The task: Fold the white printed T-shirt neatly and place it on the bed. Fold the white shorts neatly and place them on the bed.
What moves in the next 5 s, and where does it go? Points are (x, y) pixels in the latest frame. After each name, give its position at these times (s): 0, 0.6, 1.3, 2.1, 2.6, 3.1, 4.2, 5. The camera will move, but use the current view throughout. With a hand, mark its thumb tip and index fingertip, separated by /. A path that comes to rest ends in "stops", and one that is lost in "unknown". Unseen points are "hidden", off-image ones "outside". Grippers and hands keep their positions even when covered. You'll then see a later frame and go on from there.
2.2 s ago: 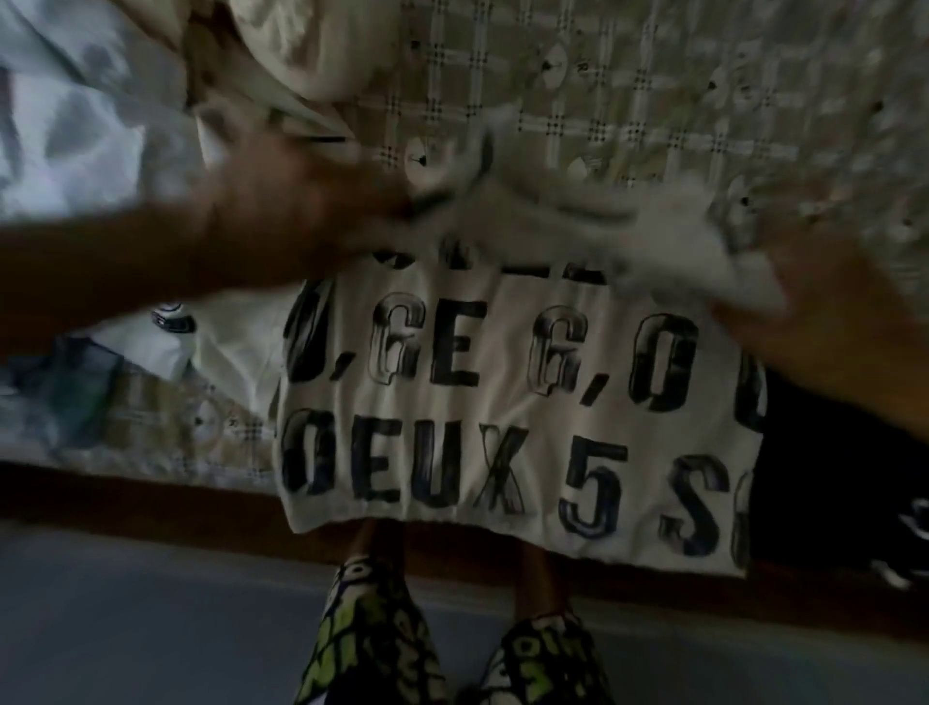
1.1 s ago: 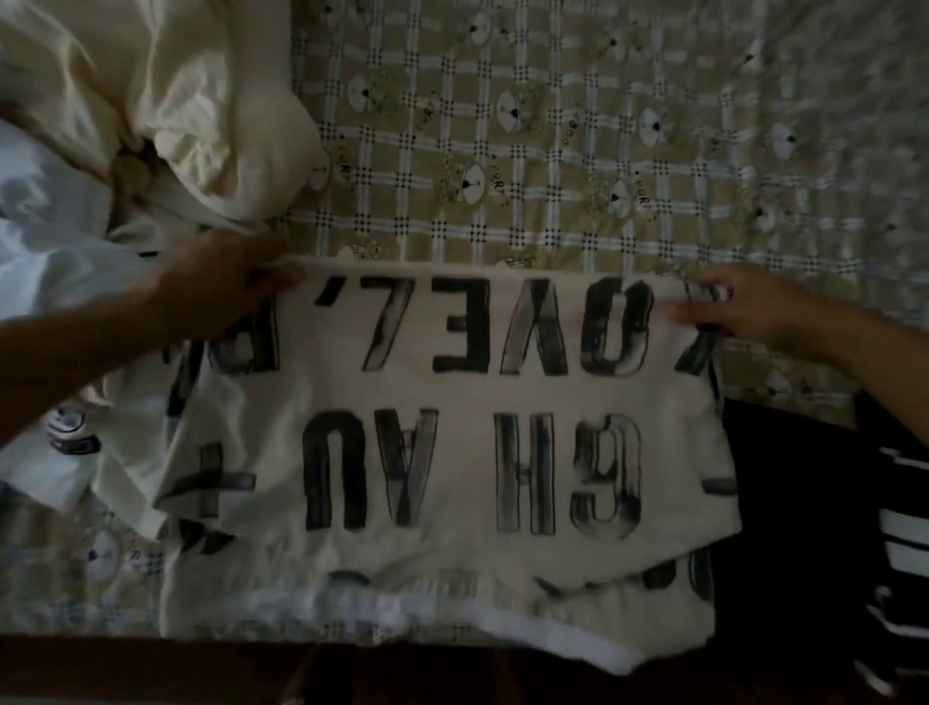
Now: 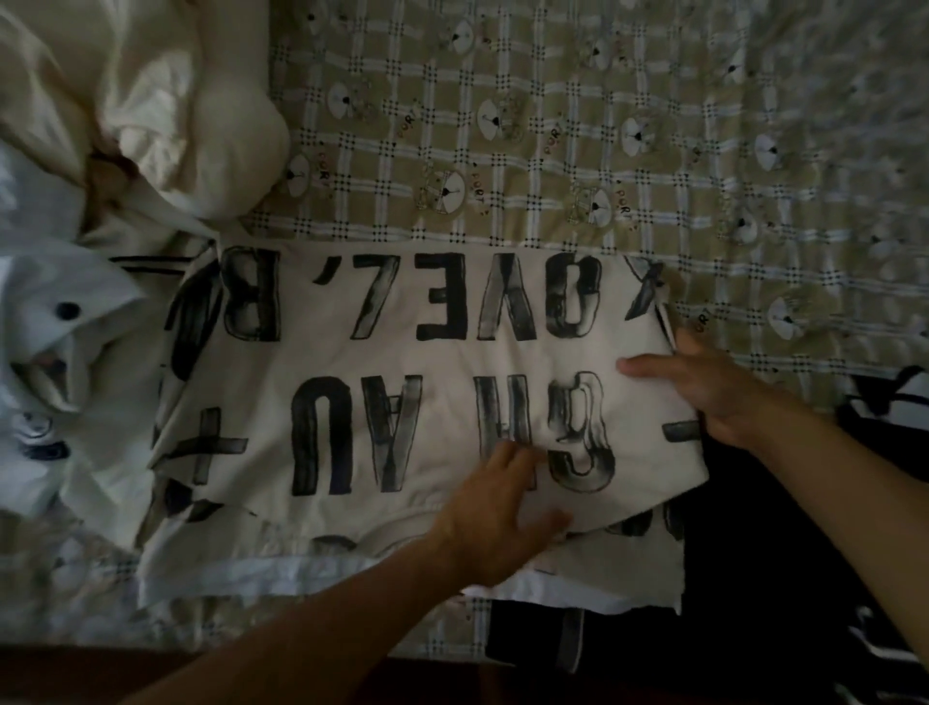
white T-shirt with large black letters: (421, 414) (253, 416) (281, 411) (291, 411) (308, 424) (773, 620) (692, 519) hidden
left hand: (572, 507)/(557, 457) (231, 303)/(230, 309) (239, 243)/(245, 239) (249, 247)/(213, 238) unknown
right hand: (610, 363)/(613, 329) (145, 415)/(175, 337) (86, 687)/(23, 669) (401, 281)/(412, 288) (350, 521)/(375, 456) outside (717, 502)/(773, 451) (197, 351)/(249, 239)

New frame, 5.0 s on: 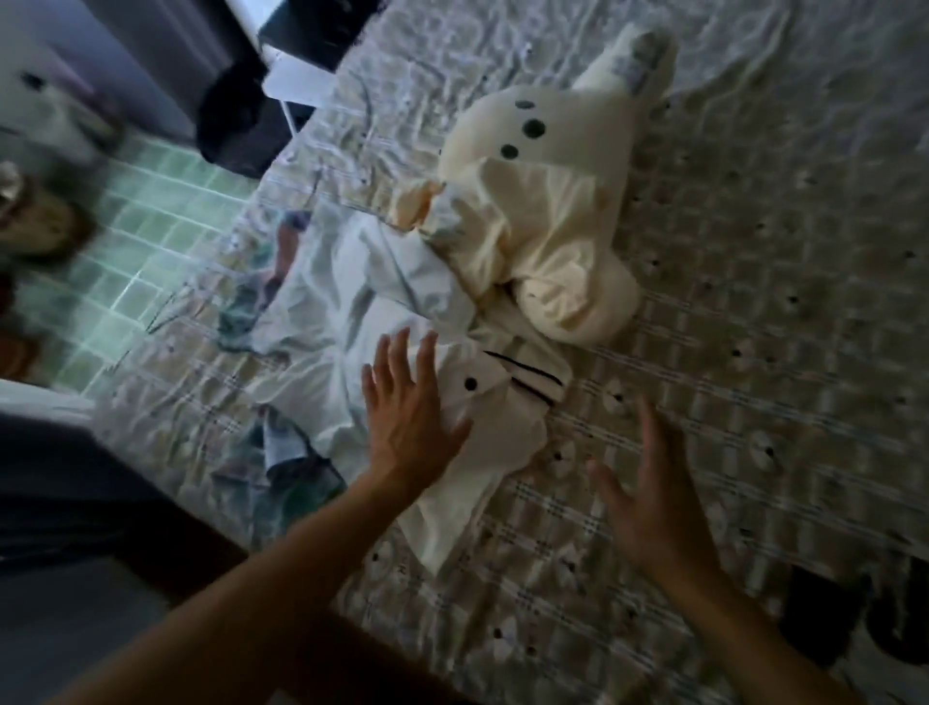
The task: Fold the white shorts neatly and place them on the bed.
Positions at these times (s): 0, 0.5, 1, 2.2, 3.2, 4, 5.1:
white shorts with black buttons: (356, 342) (407, 347) (523, 446) (624, 256) hidden hidden outside
left hand: (472, 417)/(428, 334) (343, 372)/(371, 358) (300, 429)/(335, 438) unknown
right hand: (588, 457)/(642, 387) (470, 346)/(456, 358) (400, 249)/(402, 217) unknown

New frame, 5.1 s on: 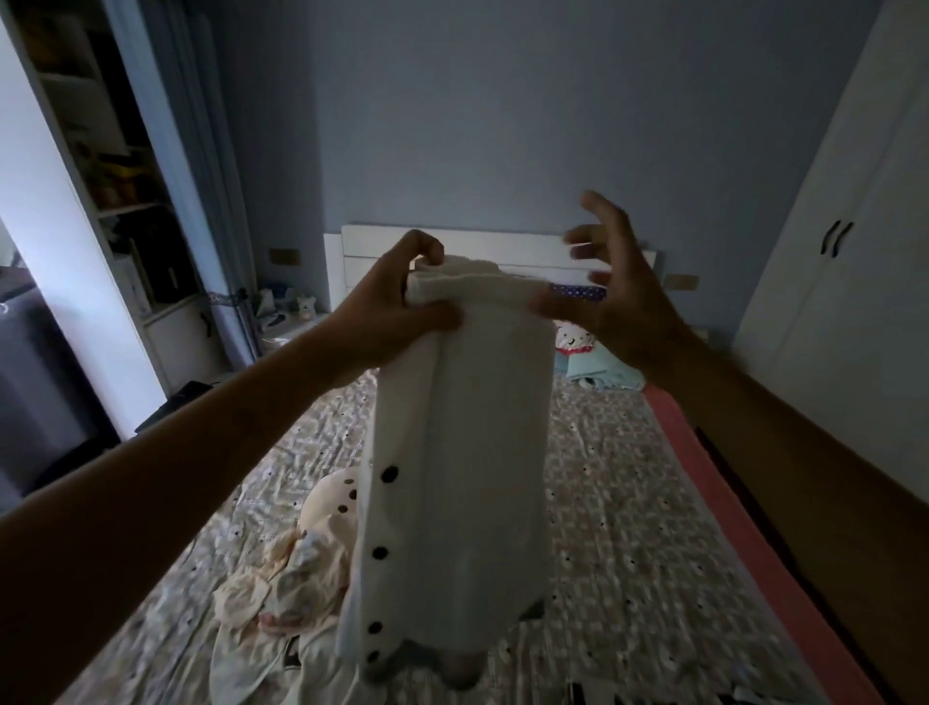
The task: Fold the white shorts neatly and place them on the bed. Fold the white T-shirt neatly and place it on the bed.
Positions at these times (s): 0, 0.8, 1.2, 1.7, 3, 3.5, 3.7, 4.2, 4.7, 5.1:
white shorts with black buttons: (457, 465) (482, 497) (486, 488) outside outside outside outside outside outside outside
white T-shirt with square black logo: (283, 669) (283, 669) (283, 669) (283, 669) (283, 669) (283, 669) (283, 669) (283, 669) (283, 669) (326, 692)
left hand: (467, 316)/(446, 270) (413, 410)/(419, 384) (438, 477)/(438, 457) outside (439, 699)/(412, 700) outside/(540, 673) outside outside outside/(446, 698) outside/(302, 659)
right hand: (527, 305)/(572, 217) (494, 397)/(493, 375) (507, 495)/(506, 456) outside outside/(515, 652) outside/(619, 655) outside outside outside/(553, 695) (376, 696)/(398, 647)

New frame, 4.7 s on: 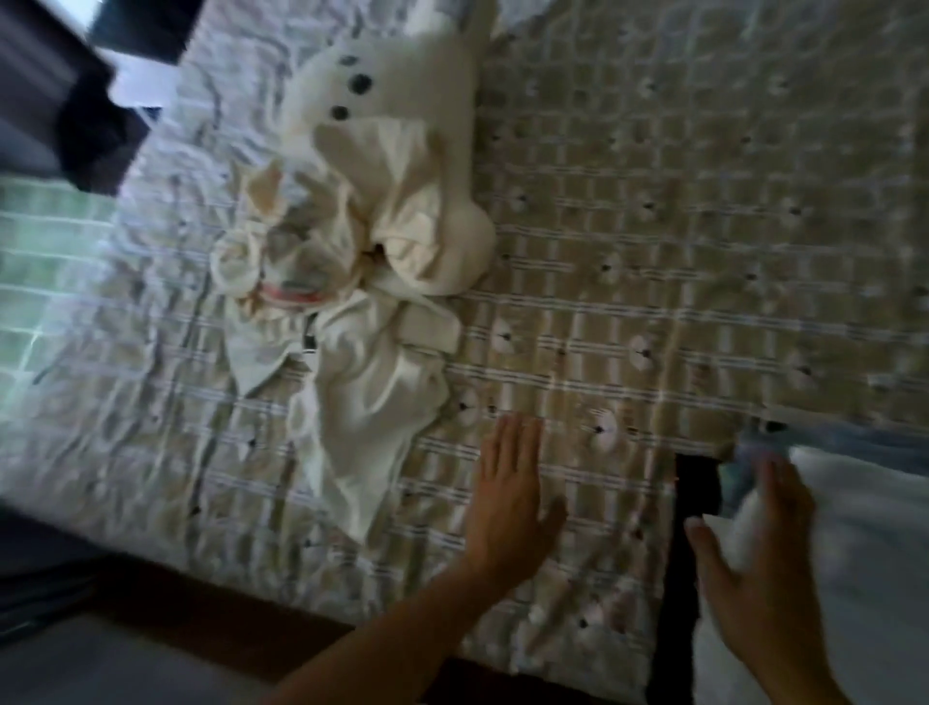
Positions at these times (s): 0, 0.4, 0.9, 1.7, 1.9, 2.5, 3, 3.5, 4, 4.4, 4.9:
white T-shirt with square black logo: (356, 392) (377, 373) (410, 404) hidden hidden hidden hidden hidden hidden hidden hidden
left hand: (567, 490)/(534, 418) (368, 409)/(315, 343) (371, 503)/(368, 432) unknown
right hand: (686, 502)/(749, 448) (415, 408)/(452, 343) (344, 383)/(369, 383) unknown

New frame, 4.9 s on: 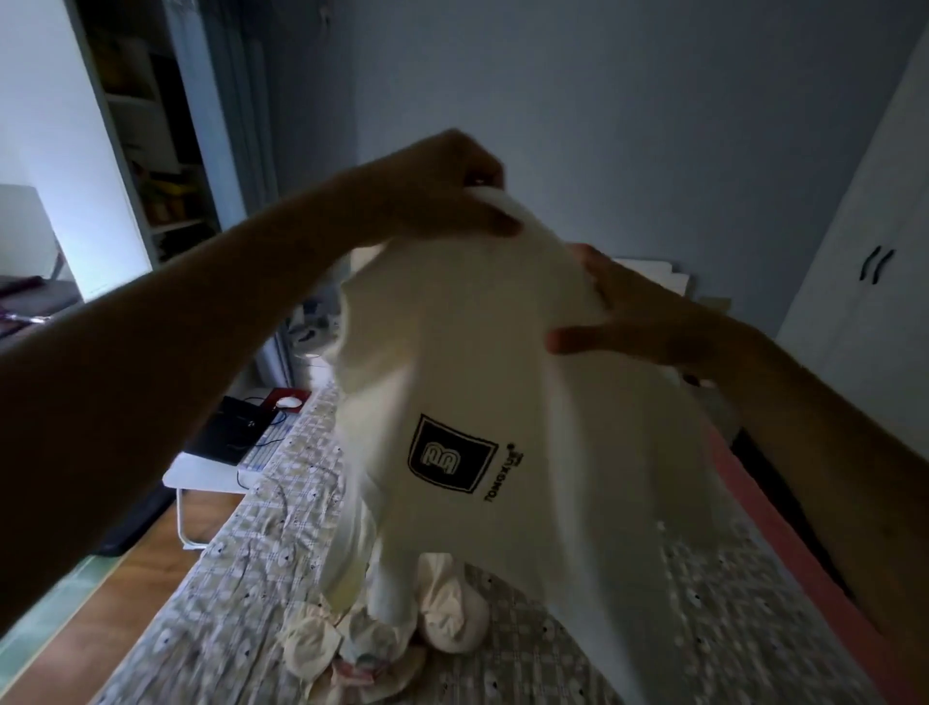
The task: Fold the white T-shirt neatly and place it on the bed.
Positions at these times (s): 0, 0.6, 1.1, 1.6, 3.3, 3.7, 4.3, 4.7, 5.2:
white T-shirt with square black logo: (486, 414) (525, 427) (485, 525) (484, 536) hidden (449, 669) outside outside outside
left hand: (518, 231)/(489, 228) (484, 454)/(483, 447) (534, 353)/(553, 333) (423, 472)/(423, 463) unknown
right hand: (538, 351)/(534, 278) (584, 250)/(571, 235) (544, 351)/(503, 334) (547, 371)/(524, 353) unknown

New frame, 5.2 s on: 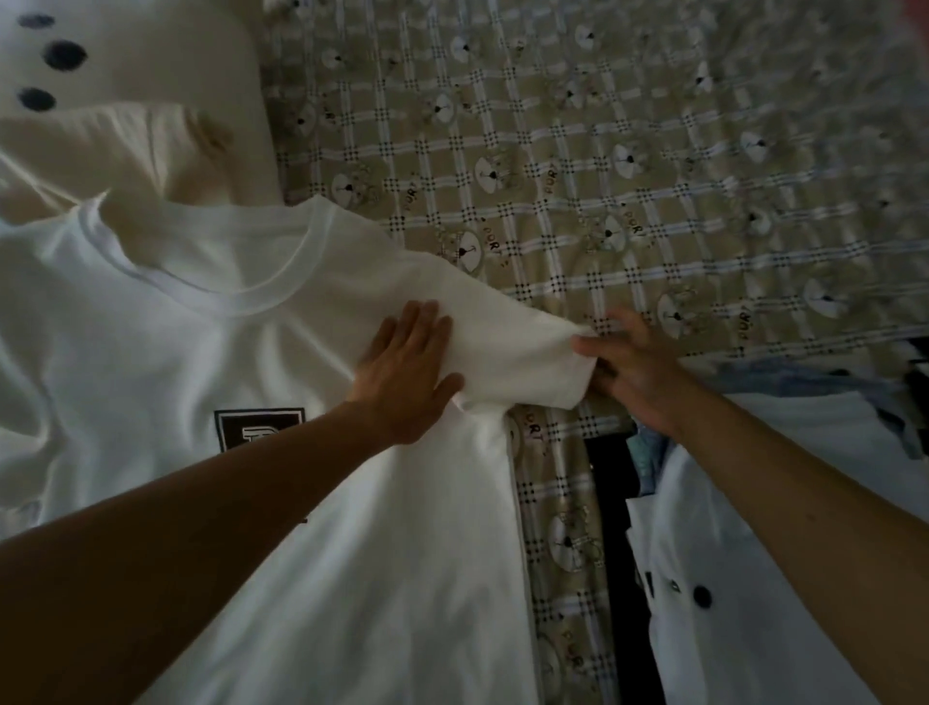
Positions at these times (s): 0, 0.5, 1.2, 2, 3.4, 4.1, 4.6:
white T-shirt with square black logo: (276, 465) (301, 480) (296, 468) (269, 492) (183, 492) (8, 528) (187, 514)
left hand: (461, 370)/(444, 311) (461, 261)/(458, 272) (442, 262)/(447, 261) (471, 449)/(437, 382) outside outside (100, 418)/(93, 355)
right hand: (567, 337)/(599, 307) (538, 380)/(551, 337) (535, 332)/(575, 307) (502, 361)/(513, 328) outside (35, 451)/outside (281, 381)/(271, 304)

